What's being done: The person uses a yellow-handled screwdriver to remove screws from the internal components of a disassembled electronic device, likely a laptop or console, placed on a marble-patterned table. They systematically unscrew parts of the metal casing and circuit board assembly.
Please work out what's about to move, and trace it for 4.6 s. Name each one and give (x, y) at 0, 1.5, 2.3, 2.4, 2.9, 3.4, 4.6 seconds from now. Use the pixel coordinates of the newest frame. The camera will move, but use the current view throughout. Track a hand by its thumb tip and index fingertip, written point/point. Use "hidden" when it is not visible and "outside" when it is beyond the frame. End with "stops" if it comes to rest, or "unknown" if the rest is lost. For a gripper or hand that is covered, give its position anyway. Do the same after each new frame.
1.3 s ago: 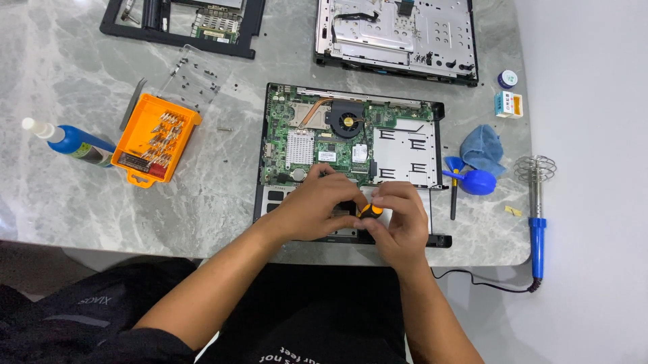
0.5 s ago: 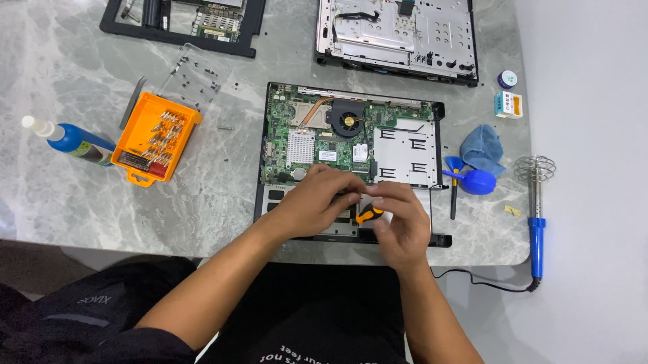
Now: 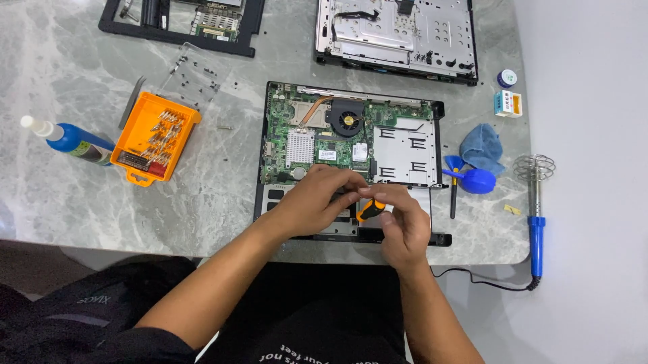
yellow and black screwdriver: (371, 210) (409, 201) (334, 202) (333, 202) (334, 203) (329, 209) (313, 206)
left hand: (358, 195)/(367, 192) (329, 248)/(339, 178) (321, 240)/(322, 188) (321, 239)/(321, 189) (319, 237)/(317, 189) (318, 237)/(319, 189) (328, 219)/(313, 206)
right hand: (383, 210)/(374, 198) (435, 202)/(447, 189) (330, 206)/(343, 185) (330, 207)/(343, 185) (333, 208)/(345, 187) (325, 213)/(326, 195) (319, 196)/(324, 196)

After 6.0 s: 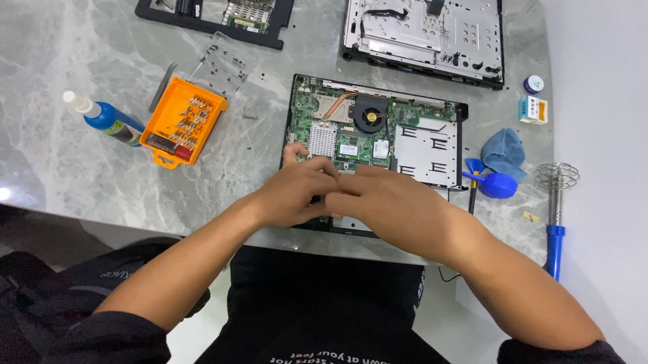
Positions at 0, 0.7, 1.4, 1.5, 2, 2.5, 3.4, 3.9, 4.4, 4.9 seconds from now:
yellow and black screwdriver: hidden (347, 206) (342, 208) hidden hidden hidden (343, 198) (343, 196) stops
right hand: (353, 207)/(336, 213) (362, 203)/(345, 192) (353, 205)/(344, 196) (350, 209)/(338, 198) (337, 205)/(340, 194) (337, 207)/(350, 192) (331, 212)/(339, 186) (331, 211)/(341, 186) (339, 201)/(343, 187) (340, 204)/(342, 188)

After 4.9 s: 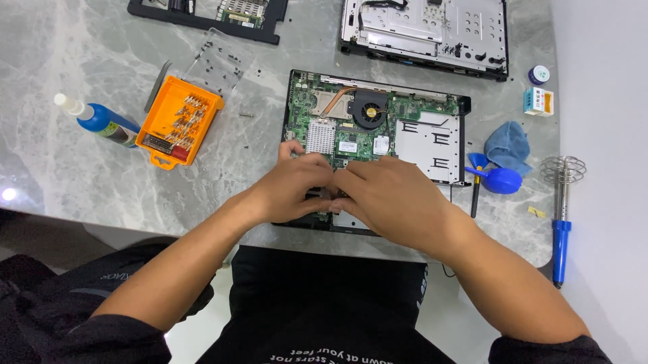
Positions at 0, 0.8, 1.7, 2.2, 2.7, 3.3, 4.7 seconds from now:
yellow and black screwdriver: (337, 193) (338, 194) (341, 195) (343, 200) (343, 196) (374, 164) (346, 160)
left hand: (341, 210)/(332, 198) (340, 209)/(333, 201) (338, 204)/(333, 198) (338, 205)/(332, 200) (340, 202)/(333, 198) (335, 208)/(337, 151) (340, 172)/(347, 154)
right hand: (337, 204)/(340, 188) (338, 205)/(340, 188) (341, 201)/(343, 188) (344, 208)/(345, 195) (341, 205)/(342, 190) (379, 174)/(378, 148) (335, 163)/(337, 148)

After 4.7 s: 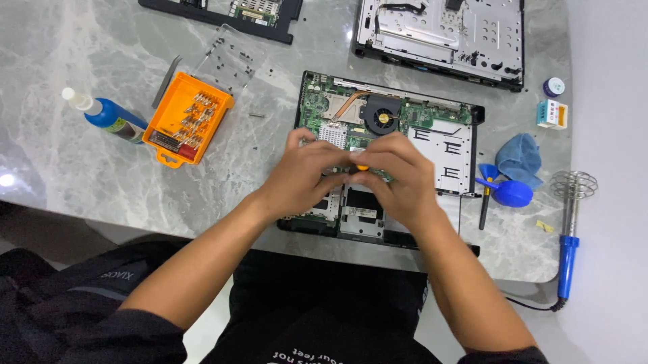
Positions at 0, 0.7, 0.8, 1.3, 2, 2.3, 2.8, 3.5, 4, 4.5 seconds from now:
right hand: (349, 171)/(352, 157) (356, 159)/(365, 153) (358, 159)/(357, 155) (363, 152)/(360, 138) (350, 163)/(359, 142) (365, 155)/(354, 143) (358, 160)/(354, 145) (368, 157)/(364, 142) (367, 163)/(362, 142) (366, 164)/(365, 142)

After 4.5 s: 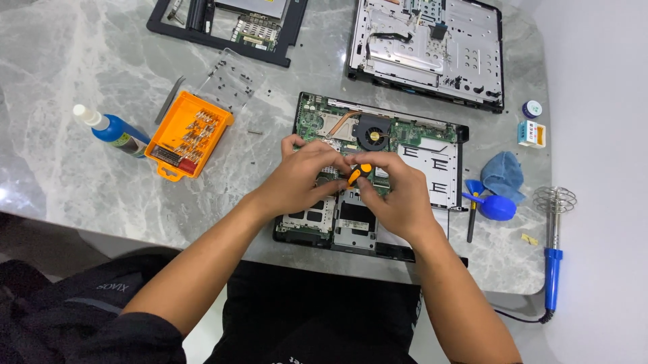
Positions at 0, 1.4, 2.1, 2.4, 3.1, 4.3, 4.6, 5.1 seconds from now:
yellow and black screwdriver: (358, 175) (282, 149) (279, 154) (334, 139) (423, 195) (403, 230) (390, 231) (391, 235)
left hand: (346, 186)/(344, 177) (223, 192)/(224, 180) (242, 177)/(242, 174) (245, 174)/(244, 170) (337, 209)/(342, 180) (359, 249)/(373, 190) (359, 249)/(371, 190) (359, 249)/(368, 198)
right hand: (358, 179)/(357, 158) (297, 145)/(307, 132) (290, 145)/(299, 134) (351, 133)/(364, 118) (448, 189)/(442, 180) (393, 240)/(396, 207) (376, 245)/(378, 201) (375, 252)/(390, 219)

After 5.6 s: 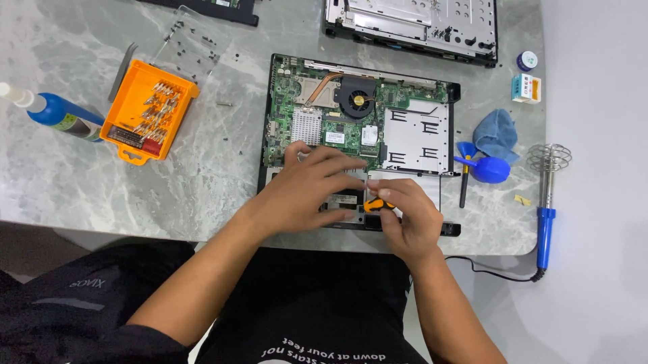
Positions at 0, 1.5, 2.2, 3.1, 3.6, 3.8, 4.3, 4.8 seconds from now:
left hand: (354, 216)/(362, 184) (370, 212)/(365, 203) (370, 205)/(365, 203) (375, 223)/(367, 207) (378, 214)/(372, 203) (378, 216)/(372, 203) (371, 211)/(375, 206) (374, 217)/(363, 201)
right hand: (382, 205)/(378, 192) (389, 208)/(382, 196) (391, 206)/(376, 191) (381, 247)/(382, 200) (392, 204)/(380, 194) (379, 214)/(384, 195) (386, 200)/(378, 188) (374, 201)/(378, 183)

